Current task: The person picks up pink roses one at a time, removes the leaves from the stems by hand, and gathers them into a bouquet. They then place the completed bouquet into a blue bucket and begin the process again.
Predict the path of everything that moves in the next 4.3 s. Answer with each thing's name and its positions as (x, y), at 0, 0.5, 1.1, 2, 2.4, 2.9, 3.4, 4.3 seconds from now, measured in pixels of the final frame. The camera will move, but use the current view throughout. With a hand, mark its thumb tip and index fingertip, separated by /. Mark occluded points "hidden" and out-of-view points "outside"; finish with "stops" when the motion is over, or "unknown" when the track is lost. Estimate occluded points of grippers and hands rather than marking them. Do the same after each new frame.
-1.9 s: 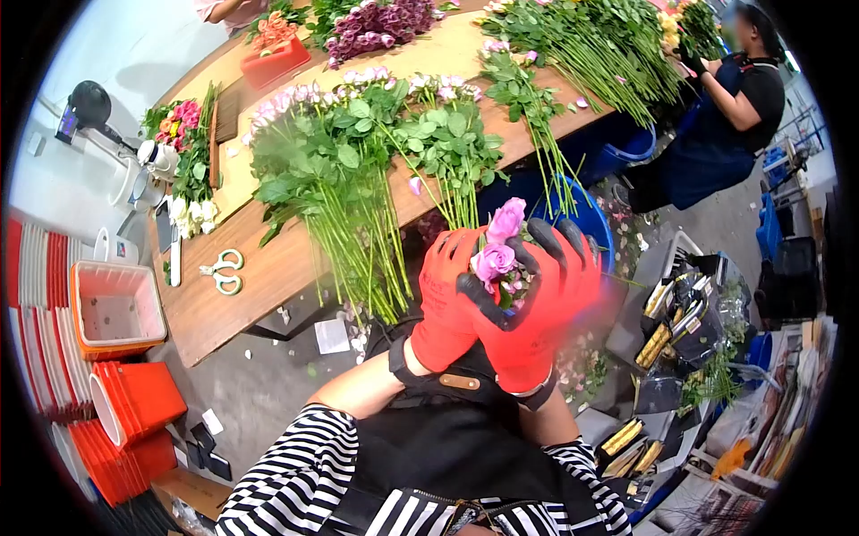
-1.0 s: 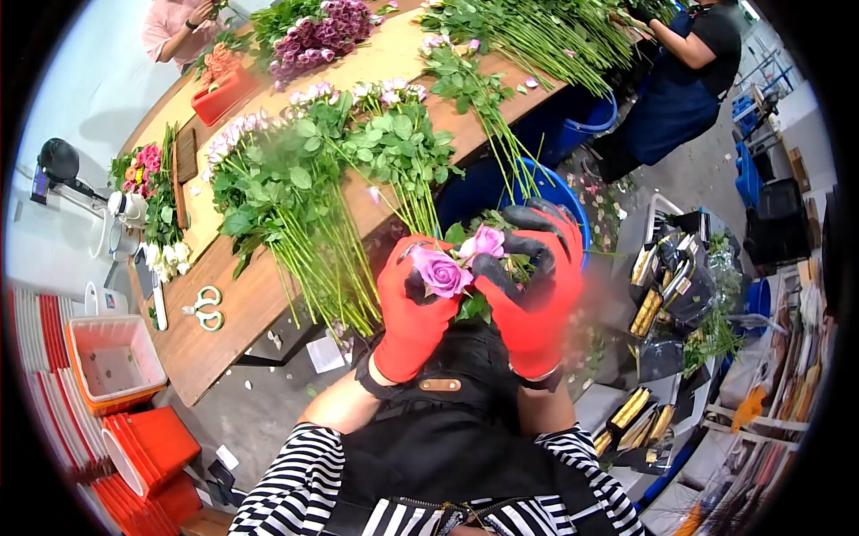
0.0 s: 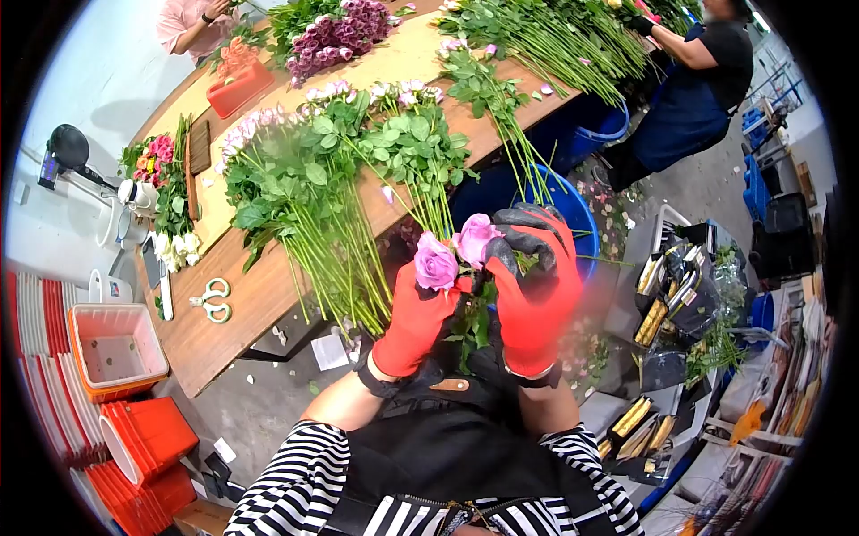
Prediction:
bunch of pink roses: (456, 265) (450, 257) (354, 253) (313, 223) (333, 229) (403, 255) (423, 265) (438, 278)
left hand: (463, 282)/(457, 246) (457, 283)/(451, 238) (322, 246)/(332, 215) (275, 200)/(285, 177) (295, 217)/(306, 209) (405, 272)/(398, 240) (434, 285)/(427, 246) (446, 276)/(437, 246)
right hand: (489, 252)/(505, 234) (504, 245)/(523, 216) (493, 220)/(512, 191) (484, 270)/(488, 252) (508, 305)/(510, 288) (486, 273)/(499, 236) (470, 260)/(479, 229) (472, 259)/(487, 229)

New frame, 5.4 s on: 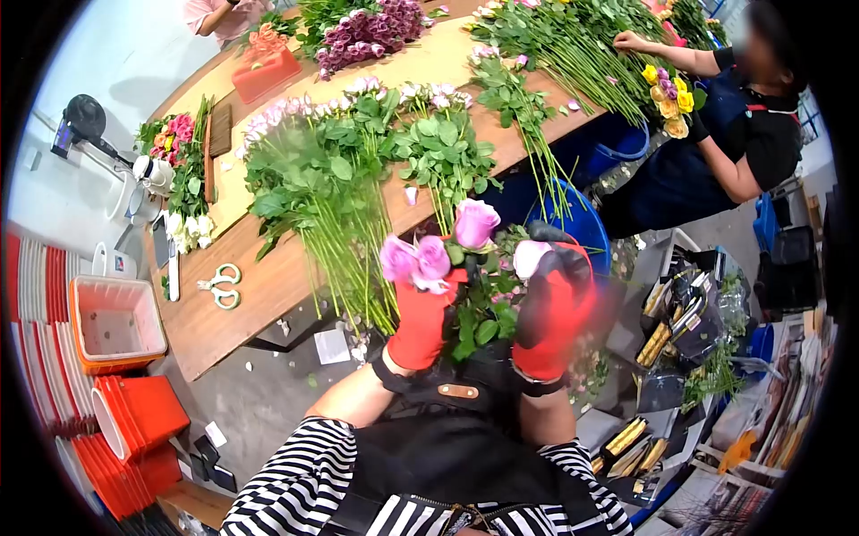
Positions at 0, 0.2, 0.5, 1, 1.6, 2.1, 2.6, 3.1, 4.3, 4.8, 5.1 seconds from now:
bunch of pink roses: (450, 268) (445, 267) (450, 267) (457, 263) (415, 259) (380, 264) (379, 260) (375, 225) (430, 250) (428, 253) (431, 264)
pink rose stem: hidden hidden hidden hidden hidden (454, 158) (464, 149) (433, 175) (463, 228) (465, 225) (471, 243)
left hand: (454, 277)/(448, 248) (449, 266)/(464, 246) (452, 286)/(464, 264) (450, 270)/(472, 277) (401, 246)/(417, 224) (361, 232)/(382, 216) (353, 213)/(374, 199) (364, 206)/(373, 180) (442, 260)/(429, 220) (454, 270)/(445, 236) (441, 279)/(437, 230)
right hand: (537, 266)/(540, 245) (527, 258)/(541, 219) (491, 269)/(513, 234) (516, 248)/(508, 234) (515, 246)/(525, 213) (470, 212)/(478, 200) (498, 207)/(504, 195) (501, 281)/(506, 261) (522, 226)/(531, 188) (518, 245)/(508, 231) (536, 246)/(528, 205)

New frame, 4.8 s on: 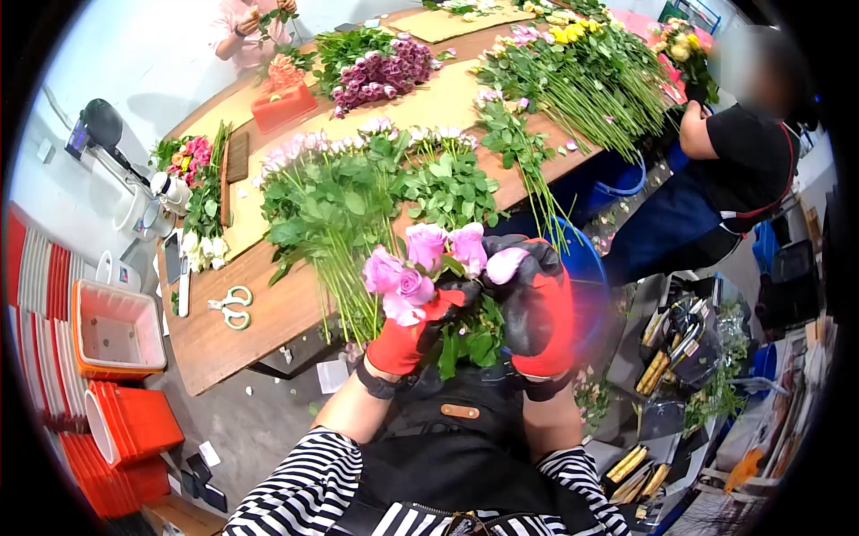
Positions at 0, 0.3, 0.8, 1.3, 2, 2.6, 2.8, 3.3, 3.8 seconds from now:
bunch of pink roses: (436, 281) (439, 291) (444, 303) (439, 289) (404, 286) (382, 275) (377, 275) (375, 278) (372, 251)
pink rose stem: (470, 257) (475, 273) (486, 287) (478, 269) (617, 264) (709, 301) (660, 265) hidden hidden
left hand: (459, 297)/(452, 267) (448, 304)/(445, 261) (419, 294)/(445, 266) (462, 309)/(441, 261) (415, 261)/(416, 249) (368, 238)/(383, 220) (369, 242)/(378, 219) (360, 241)/(368, 219) (358, 216)/(371, 198)
right hand: (515, 271)/(507, 260) (532, 273)/(525, 238) (498, 334)/(496, 288) (546, 296)/(539, 256) (608, 282)/(626, 240) (713, 303)/(729, 264) (656, 273)/(662, 230) (477, 251)/(488, 241) (525, 261)/(532, 246)

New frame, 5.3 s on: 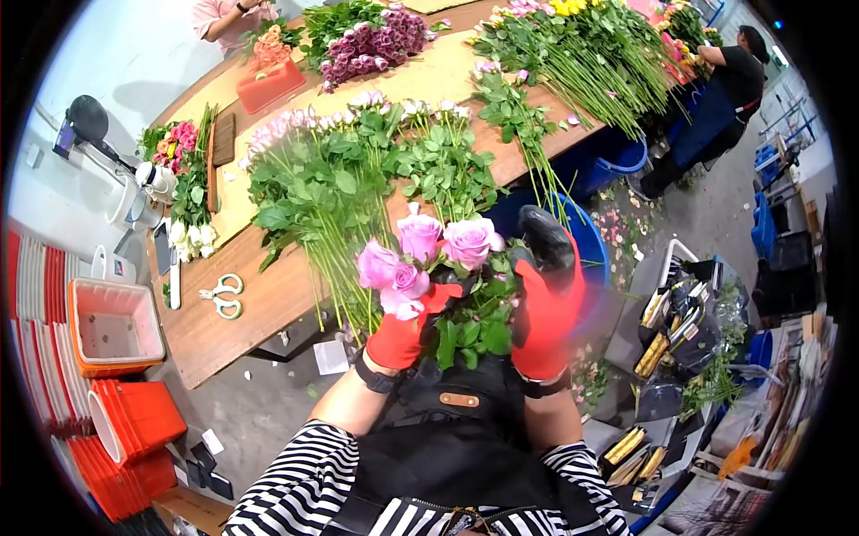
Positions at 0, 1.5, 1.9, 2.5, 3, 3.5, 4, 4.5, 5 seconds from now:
bunch of pink roses: (436, 275) (445, 278) (438, 276) (441, 288) (424, 275) (380, 269) (376, 259) (357, 232) (410, 261)
left hand: (439, 294)/(445, 270) (449, 293)/(432, 244) (455, 296)/(450, 265) (460, 306)/(448, 254) (406, 277)/(409, 247) (361, 253)/(375, 235) (358, 238)/(369, 215) (366, 220)/(361, 195) (411, 288)/(426, 277)
right hand: (521, 257)/(527, 229) (517, 272)/(547, 233) (523, 274)/(535, 252) (503, 283)/(515, 243) (555, 230)/(550, 220) (484, 232)/(488, 223) (498, 226)/(505, 205) (510, 315)/(513, 297) (504, 318)/(510, 296)

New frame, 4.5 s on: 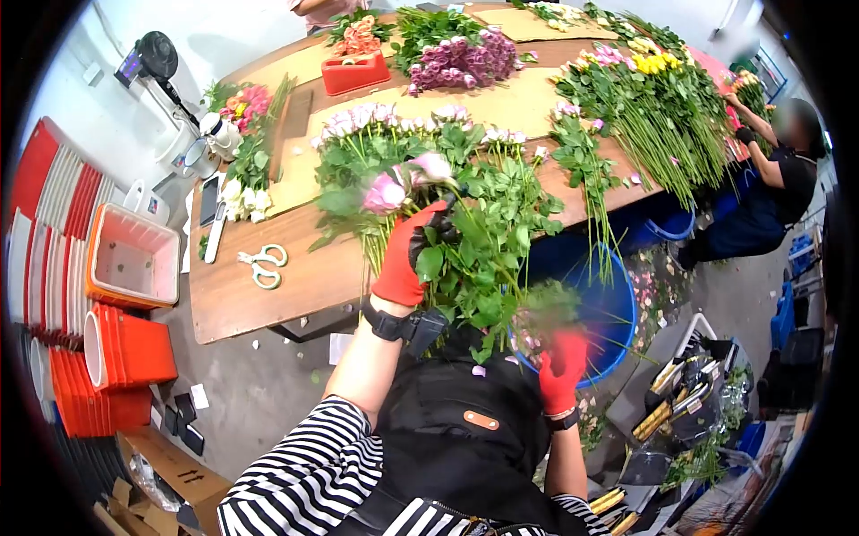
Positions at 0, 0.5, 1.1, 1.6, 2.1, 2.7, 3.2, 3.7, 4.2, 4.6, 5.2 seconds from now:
bunch of pink roses: (436, 241) (472, 280) (504, 298) (501, 308) (498, 296) (499, 296) (469, 283) (468, 249) (598, 141) (582, 162) (582, 162)
left hand: (449, 232)/(449, 207) (479, 306)/(495, 299) (508, 300)/(525, 262) (506, 325)/(510, 281) (497, 312)/(507, 270) (499, 321)/(508, 290) (473, 277)/(491, 235) (452, 210)/(462, 183) (442, 255)/(463, 244) (451, 270)/(470, 261) (470, 275)/(483, 260)
right hand: (546, 352)/(555, 335) (538, 353)/(550, 334) (542, 320)/(582, 278) (560, 307)/(594, 292) (595, 327)/(616, 307) (589, 315)/(609, 297) (528, 356)/(555, 286) (535, 364)/(546, 333) (609, 219)/(622, 203) (585, 234)/(604, 219) (536, 259)/(545, 246)

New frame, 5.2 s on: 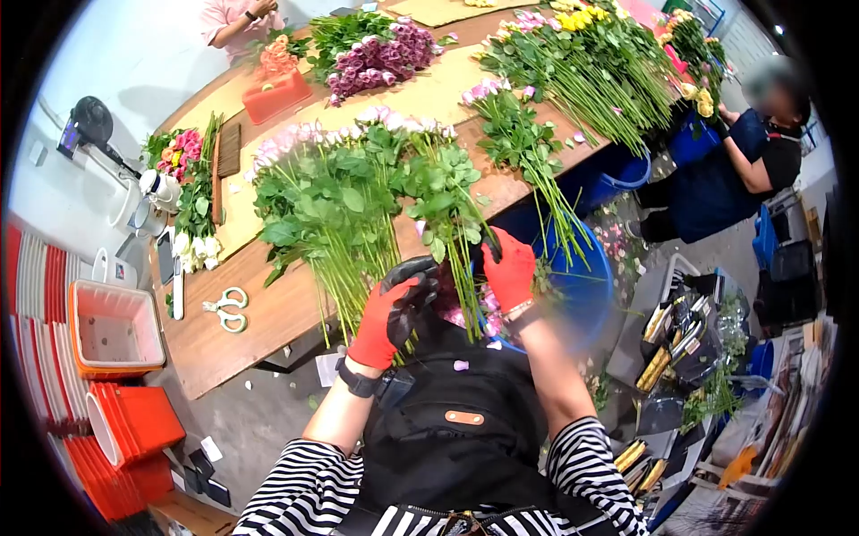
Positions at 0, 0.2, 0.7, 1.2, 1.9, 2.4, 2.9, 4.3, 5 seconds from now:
pink rose stem: (443, 181) (429, 183) (419, 244) (484, 315) (486, 311) (504, 309) (515, 307) (393, 286) (356, 278)
left hand: (413, 281)/(424, 262) (408, 269)/(419, 251) (404, 257)/(416, 227) (472, 345)/(469, 313) (473, 326)/(481, 319) (480, 340)/(483, 309) (502, 336)/(495, 305) (375, 290)/(392, 266) (349, 257)/(360, 233)
right hand: (484, 245)/(491, 229) (500, 254)/(508, 237) (517, 347)/(521, 329) (508, 338)/(524, 291) (531, 299)/(529, 284) (520, 320)/(527, 300) (520, 327)/(546, 297) (505, 281)/(519, 258) (477, 272)/(482, 253)

